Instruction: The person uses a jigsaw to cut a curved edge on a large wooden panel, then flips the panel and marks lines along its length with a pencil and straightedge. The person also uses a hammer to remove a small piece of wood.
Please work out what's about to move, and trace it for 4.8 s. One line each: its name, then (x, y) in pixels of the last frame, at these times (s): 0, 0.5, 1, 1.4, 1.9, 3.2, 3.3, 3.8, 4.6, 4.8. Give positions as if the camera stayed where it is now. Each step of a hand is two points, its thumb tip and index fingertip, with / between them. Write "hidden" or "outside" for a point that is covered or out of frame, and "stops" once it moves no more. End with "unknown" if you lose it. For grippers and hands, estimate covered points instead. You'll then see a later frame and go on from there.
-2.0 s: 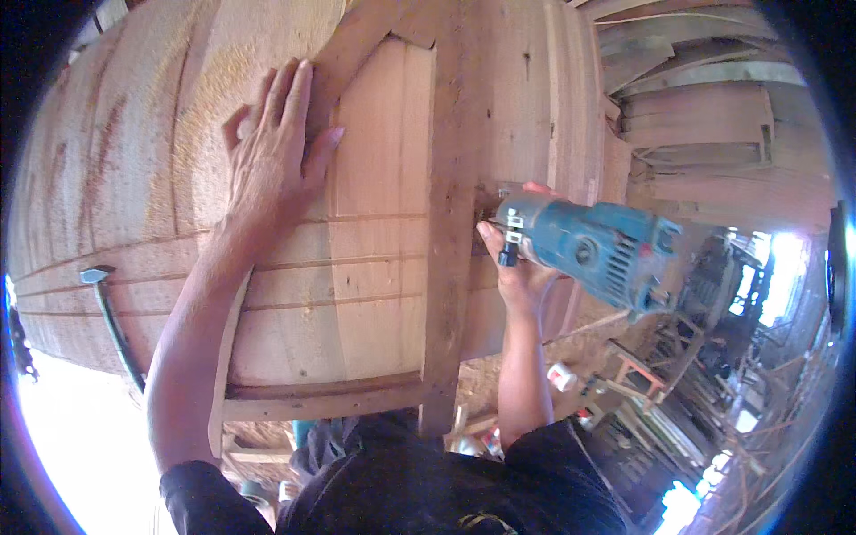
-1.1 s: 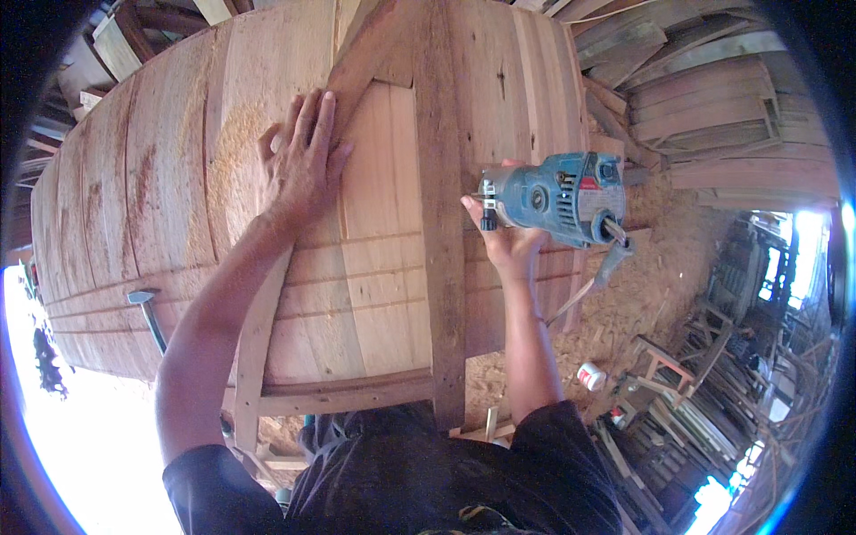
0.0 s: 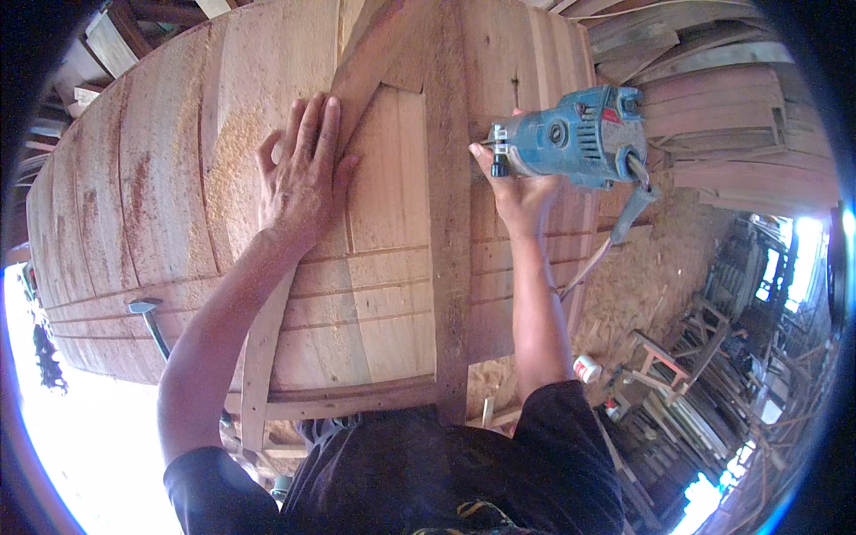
blue electric trim router: (568, 138) (569, 105) (564, 65) (560, 39) (553, 7) outside outside (629, 113) (581, 258) (575, 260)
triangular wooden guide frame: (448, 207) (450, 197) (452, 188) (453, 177) (453, 173) (453, 171) (452, 173) (456, 224) (474, 218) (470, 224)
left hand: (348, 153)/(331, 100) (348, 156)/(331, 104) (347, 159)/(332, 105) (352, 161)/(334, 108) (351, 166)/(332, 110) (350, 171)/(330, 114) (350, 172)/(330, 114) (346, 147)/(333, 92) stops
right hand: (475, 149)/(516, 120) (473, 121)/(514, 90) (475, 85)/(502, 70) (473, 62)/(499, 46) (473, 30)/(500, 15) outside outside (514, 113)/(559, 85) (490, 255)/(558, 209) (487, 254)/(563, 208)

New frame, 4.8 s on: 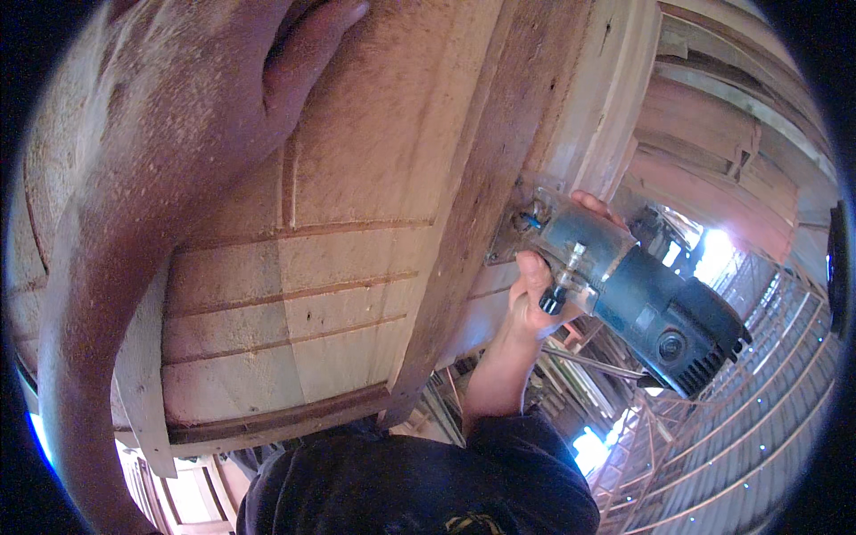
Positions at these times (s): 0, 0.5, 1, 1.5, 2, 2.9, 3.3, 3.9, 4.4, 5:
blue electric trim router: (639, 297) (628, 284) (663, 121) outside hidden (525, 486) outside (381, 515) (316, 413) (290, 298)
triangular wooden guide frame: (479, 187) (479, 169) (481, 116) (472, 92) (485, 80) (435, 136) (435, 136) (435, 136) (435, 136) (314, 235)
left hand: outside (322, 6)/outside (324, 30)/outside (317, 41)/outside (325, 45)/outside (458, 265)/(509, 193) (460, 524)/(467, 517) (389, 474)/(395, 466) (281, 329)/(330, 304) (245, 349)/(316, 361)
right hand: (525, 255)/(613, 209) (508, 221)/(600, 192) (554, 57)/(617, 54) outside unknown

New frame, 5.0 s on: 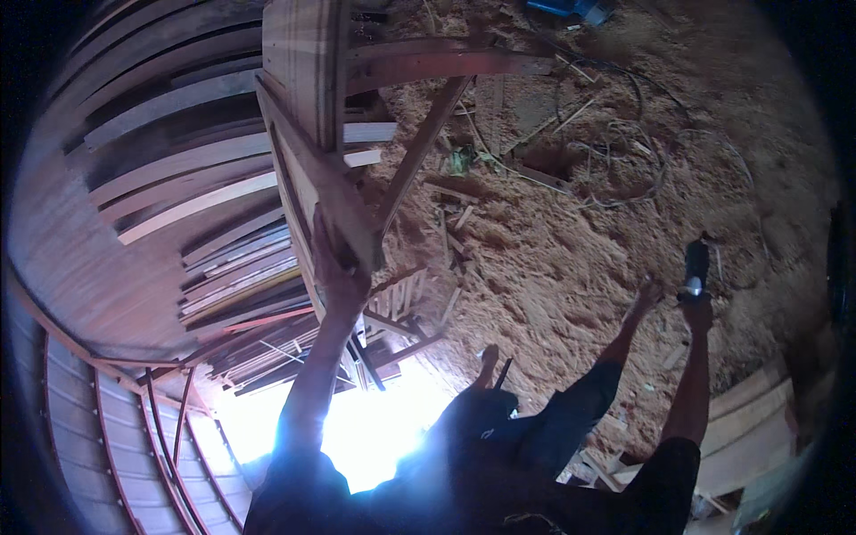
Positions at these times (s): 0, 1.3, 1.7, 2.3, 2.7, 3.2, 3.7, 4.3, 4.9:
triangular wooden guide frame: (321, 167) (343, 127) (340, 92) (338, 73) (351, 74) (365, 54) (343, 46) (231, 261) (262, 402)
left hand: (374, 242)/(320, 205) (391, 236)/(354, 186) (421, 233)/(375, 177) (426, 243)/(387, 201) (422, 244)/(382, 197) (421, 238)/(390, 195) (401, 242)/(372, 205) (253, 326)/(254, 313) (309, 458)/(314, 437)
right hand: (681, 302)/(703, 298) (639, 328)/(651, 321) (654, 231)/(671, 209) (393, 153)/(382, 81) (400, 146)/(390, 74) (421, 56)/(474, 39) (370, 34)/(440, 16) (401, 216)/(421, 224) (370, 306)/(383, 300)

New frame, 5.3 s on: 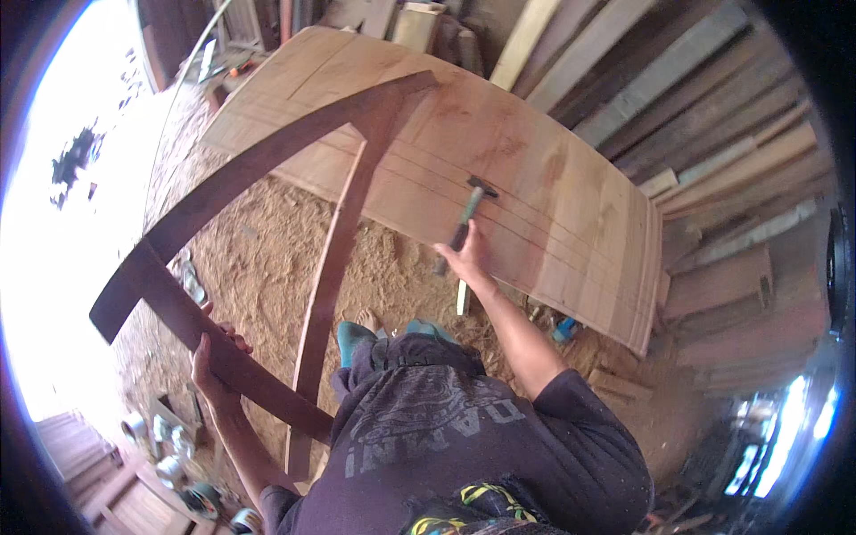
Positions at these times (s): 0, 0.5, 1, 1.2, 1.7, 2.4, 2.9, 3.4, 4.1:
triangular wooden guide frame: (254, 163) (270, 234) (260, 249) (261, 246) (269, 237) (274, 222) (274, 222) (278, 212) (287, 256)
green-handled hammer: (464, 221) (452, 173) (278, 266) (248, 278) (242, 280) (378, 249) (368, 271) (378, 166) (368, 183)
left hand: (205, 333)/(209, 305) (246, 347)/(273, 346) (248, 344)/(271, 346) (249, 344)/(270, 344) (250, 346)/(272, 348) (242, 345)/(266, 352) (242, 346)/(262, 352) (241, 347)/(255, 353) (248, 407)/(267, 406)
right hand: (443, 243)/(475, 221) (454, 221)/(460, 214) (327, 275)/(306, 251) (304, 281)/(276, 265) (305, 282)/(278, 267) (422, 272)/(409, 245) (419, 289)/(400, 265) (400, 193)/(399, 166) (392, 206)/(392, 188)

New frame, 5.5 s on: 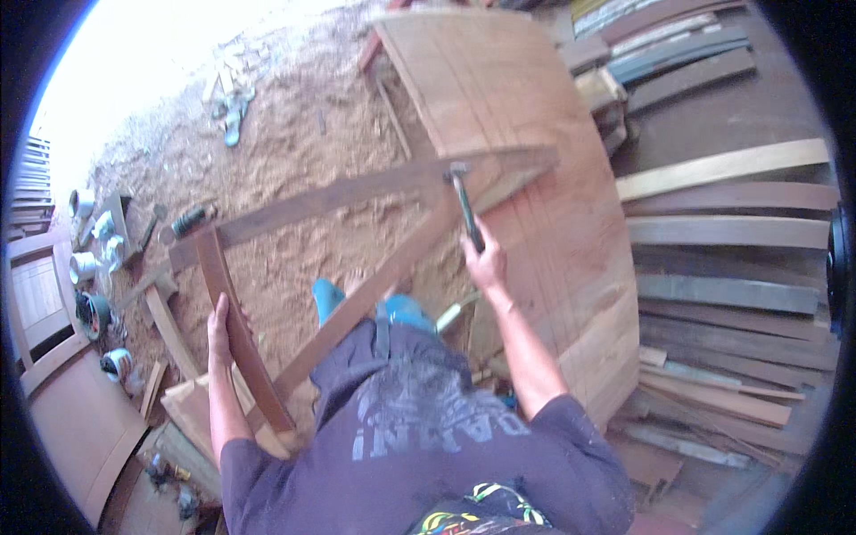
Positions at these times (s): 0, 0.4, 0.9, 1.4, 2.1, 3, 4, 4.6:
triangular wooden guide frame: (354, 190) (357, 179) (347, 106) outside outside outside outside outside
green-handled hammer: (465, 207) (476, 195) (471, 110) (341, 54) outside outside stops
left hand: (221, 297)/(237, 309) (231, 285)/(242, 298) (242, 272)/(257, 280) (283, 10)/outside unknown
right hand: (460, 235)/(471, 218) (437, 206)/(453, 211) (387, 158)/(421, 167) (286, 130)/(316, 130) (301, 25)/(315, 34) (412, 10)/(426, 20) (390, 64)/(388, 68) (361, 134)/(356, 137)

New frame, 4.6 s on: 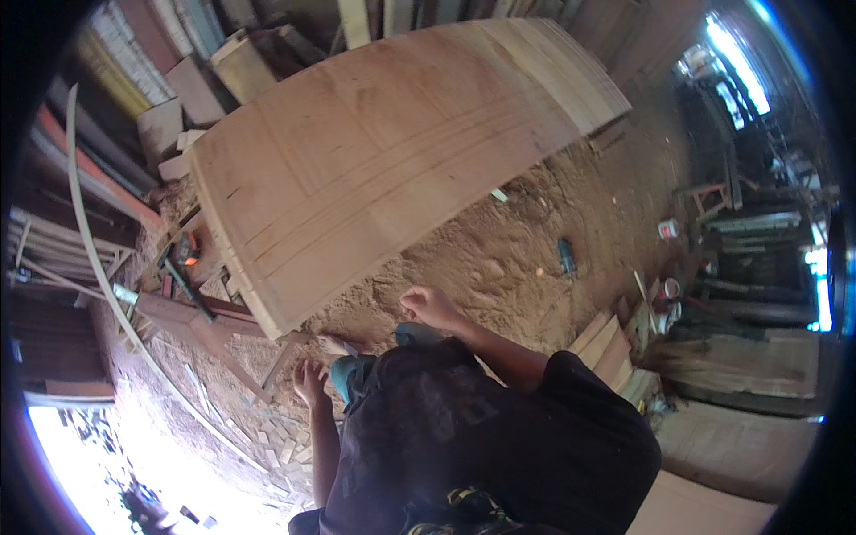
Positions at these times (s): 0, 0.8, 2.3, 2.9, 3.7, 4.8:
large grooved wooden panel: (401, 154) (401, 154) (473, 101) (498, 155) (579, 160) (547, 49)
left hand: (306, 360)/(300, 357) (351, 232)/(357, 238) (395, 235)/(395, 243) (421, 307)/(423, 308) (454, 333)/(457, 335) (278, 128)/(230, 150)
right hand: (402, 299)/(401, 303) (483, 261)/(481, 263) (562, 129)/(558, 146) (592, 189)/(588, 204) (638, 181)/(636, 189) (675, 52)/(663, 58)

